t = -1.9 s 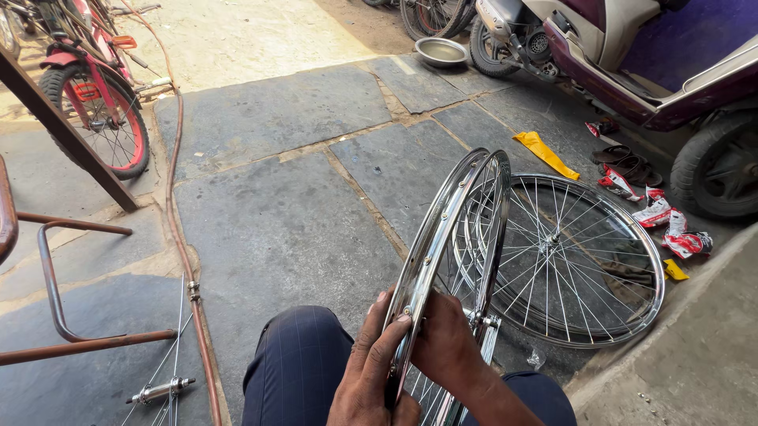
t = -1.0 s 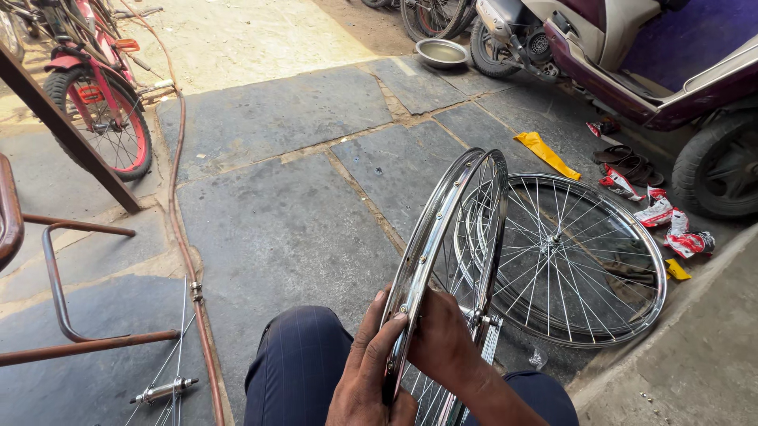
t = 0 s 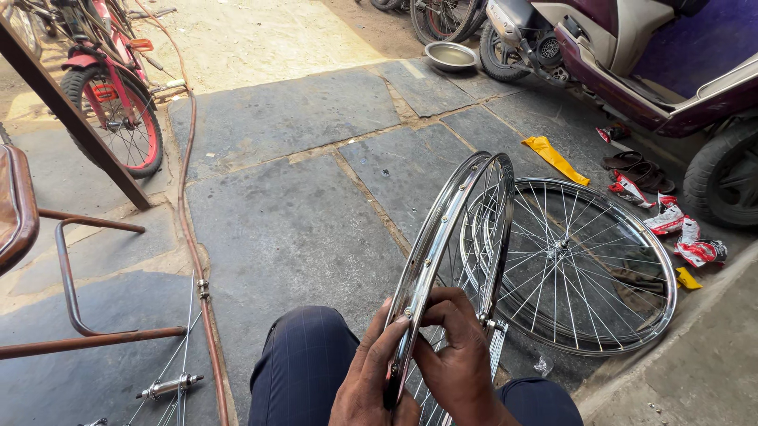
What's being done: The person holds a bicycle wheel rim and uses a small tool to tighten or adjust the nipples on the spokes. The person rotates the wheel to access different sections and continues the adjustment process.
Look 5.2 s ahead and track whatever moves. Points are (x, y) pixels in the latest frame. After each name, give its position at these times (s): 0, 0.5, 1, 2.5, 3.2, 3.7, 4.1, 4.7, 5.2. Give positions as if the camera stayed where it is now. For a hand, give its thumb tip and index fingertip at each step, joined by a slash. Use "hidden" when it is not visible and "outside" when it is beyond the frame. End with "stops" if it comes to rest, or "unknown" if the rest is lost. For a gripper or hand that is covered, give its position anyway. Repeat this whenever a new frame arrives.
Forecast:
left hand: (395, 387)/(400, 323) (399, 379)/(398, 346) (417, 376)/(410, 336) (395, 390)/(407, 324) (391, 391)/(403, 324) (391, 389)/(403, 322) (393, 386)/(404, 323) (390, 391)/(387, 307) (395, 399)/(394, 332)
right hand: (405, 333)/(414, 320) (423, 340)/(411, 328) (414, 350)/(424, 327) (405, 324)/(413, 290) (419, 327)/(427, 299) (410, 325)/(420, 300) (414, 335)/(421, 317) (416, 330)/(412, 298) (434, 311)/(444, 301)

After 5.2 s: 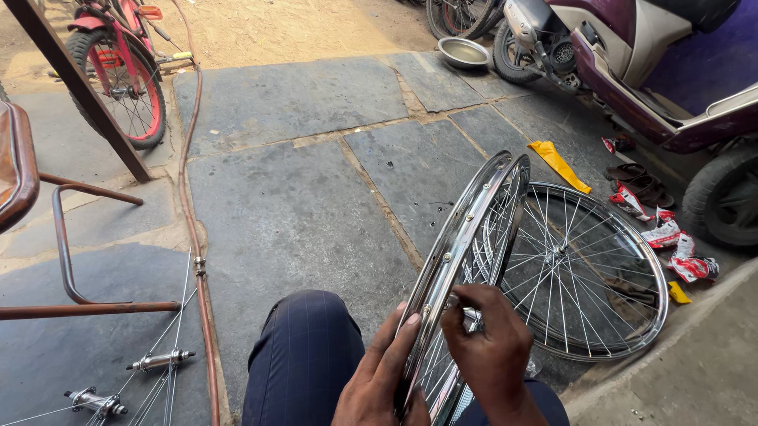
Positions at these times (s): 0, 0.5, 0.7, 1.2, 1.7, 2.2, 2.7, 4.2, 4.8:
chrome spoked bicycle wheel: (467, 278) (475, 286) (480, 279) (475, 277) (481, 279) (486, 283) (488, 291) (482, 284) (477, 284)
small metal spoke wrench: (469, 318) (462, 319) (460, 320) (456, 318) (455, 322) (453, 314) (457, 321) (465, 327) (458, 322)
left hand: (402, 397)/(407, 330) (405, 394)/(422, 317) (413, 381)/(429, 305) (407, 383)/(423, 313) (406, 381)/(426, 314) (413, 385)/(429, 312) (418, 389)/(435, 314) (418, 390)/(433, 315) (408, 386)/(406, 313)
right hand: (450, 312)/(463, 302) (448, 322)/(441, 307) (430, 309)/(452, 291) (436, 319)/(455, 298) (425, 309)/(441, 291) (423, 303)/(442, 285) (423, 300)/(447, 290) (435, 324)/(452, 306) (436, 327)/(435, 295)

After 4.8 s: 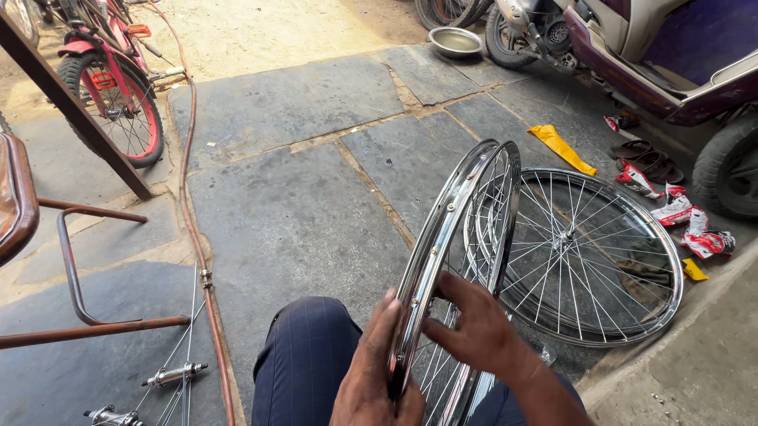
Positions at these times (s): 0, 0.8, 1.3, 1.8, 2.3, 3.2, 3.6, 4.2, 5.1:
chrome spoked bicycle wheel: (458, 272) (458, 277) (450, 273) (450, 275) (445, 274) (439, 273) (439, 276) (435, 278) (446, 277)
small metal spoke wrench: (442, 312) (437, 328) (434, 323) (437, 331) (437, 328) (432, 328) (431, 333) (426, 330) hidden
left hand: (396, 379)/(388, 307) (394, 383)/(404, 312) (401, 393)/(402, 323) (401, 392)/(402, 323) (398, 398)/(402, 322) (393, 401)/(400, 321) (397, 395)/(399, 321) (408, 378)/(398, 327) (396, 395)/(398, 336)
right hand: (419, 319)/(419, 287) (421, 324)/(437, 309) (412, 323)/(431, 304) (420, 331)/(436, 314) (406, 330)/(415, 303) (410, 331)/(409, 299) (415, 339)/(421, 315) (412, 335)/(403, 303) (398, 338)/(415, 333)

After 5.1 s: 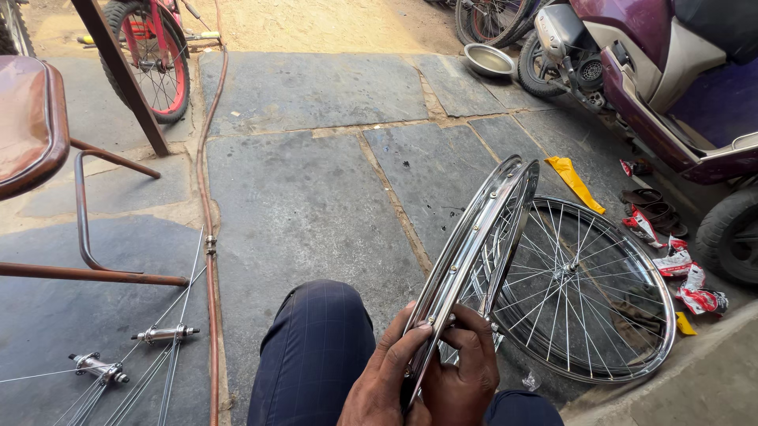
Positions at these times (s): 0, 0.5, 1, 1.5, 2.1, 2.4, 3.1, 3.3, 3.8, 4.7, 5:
chrome spoked bicycle wheel: (476, 284) (483, 290) (495, 291) (495, 285) (496, 282) (495, 281) (493, 281) (497, 286) (497, 285) (491, 280) (492, 276)
small metal spoke wrench: hidden hidden hidden hidden (470, 325) (465, 326) (467, 325) (466, 327) (465, 330) (465, 322) (485, 307)
left hand: (408, 391)/(421, 333) (416, 395)/(434, 329) (431, 374)/(453, 307) (437, 371)/(447, 311) (423, 375)/(443, 314) (426, 367)/(444, 315) (422, 376)/(441, 316) (427, 374)/(447, 317) (426, 373)/(447, 315) (416, 370)/(431, 316) (407, 371)/(416, 347)
right hand: (419, 335)/(438, 333) (453, 318)/(438, 303) (437, 326)/(444, 297) (443, 330)/(451, 304) (448, 317)/(464, 300) (442, 331)/(449, 300) (448, 324)/(457, 309) (435, 306)/(446, 280) (438, 319)/(453, 290) (437, 320)/(441, 280) (469, 305)/(481, 294)

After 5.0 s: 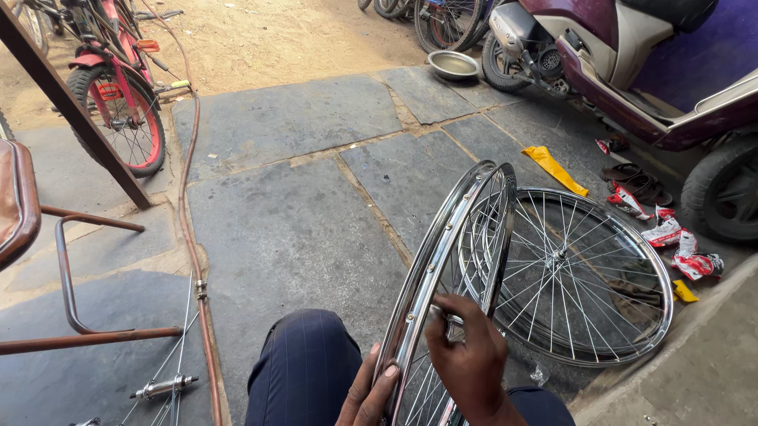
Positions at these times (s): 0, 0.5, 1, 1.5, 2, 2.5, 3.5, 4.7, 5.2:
chrome spoked bicycle wheel: (454, 288) (451, 299) (447, 295) (444, 287) (456, 271) (443, 280) (449, 301) (453, 287) (459, 300)
small metal spoke wrench: (448, 319) (430, 344) (420, 350) (422, 346) (425, 342) (427, 337) (435, 343) (431, 338) (434, 344)
left hand: (388, 395)/(392, 370) (400, 373)/(402, 333) (395, 372)/(401, 338) (393, 357)/(393, 335) (387, 355)/(391, 332) (394, 366)/(397, 336) (403, 408)/(404, 339) (397, 413)/(404, 329) (403, 424)/(415, 350)
right hand: (433, 320)/(442, 308) (419, 350)/(420, 333) (405, 357)/(424, 335) (400, 358)/(420, 327) (373, 335)/(386, 302) (415, 319)/(432, 299) (424, 349)/(416, 310) (411, 318)/(424, 321) (408, 329)/(417, 306)

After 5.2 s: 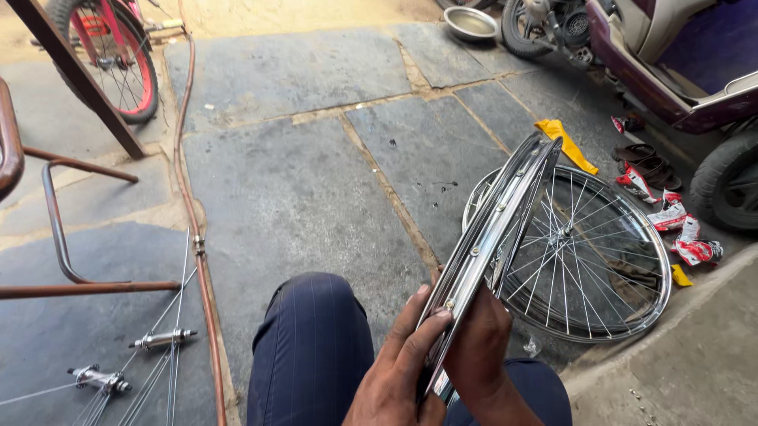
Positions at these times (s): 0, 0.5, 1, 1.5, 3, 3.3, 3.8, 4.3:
chrome spoked bicycle wheel: (493, 270) (486, 268) (484, 268) (493, 242) (486, 260) (486, 263) (481, 252) (487, 253)
small metal spoke wrench: (462, 313) (465, 320) (459, 348) (465, 303) (451, 298) (456, 293) (465, 285) (462, 295)
left hand: (423, 389)/(442, 319) (419, 388)/(438, 313) (410, 363)/(419, 337) (437, 317)/(441, 283) (410, 363)/(428, 293) (410, 357)/(426, 286) (410, 355)/(427, 285) (414, 354)/(433, 291)
right hand: (432, 295)/(444, 272) (441, 300)/(462, 302) (443, 328)/(451, 313) (453, 281)/(457, 263) (425, 284)/(444, 266) (435, 301)/(430, 260) (434, 288)/(446, 261) (427, 287)/(444, 265)

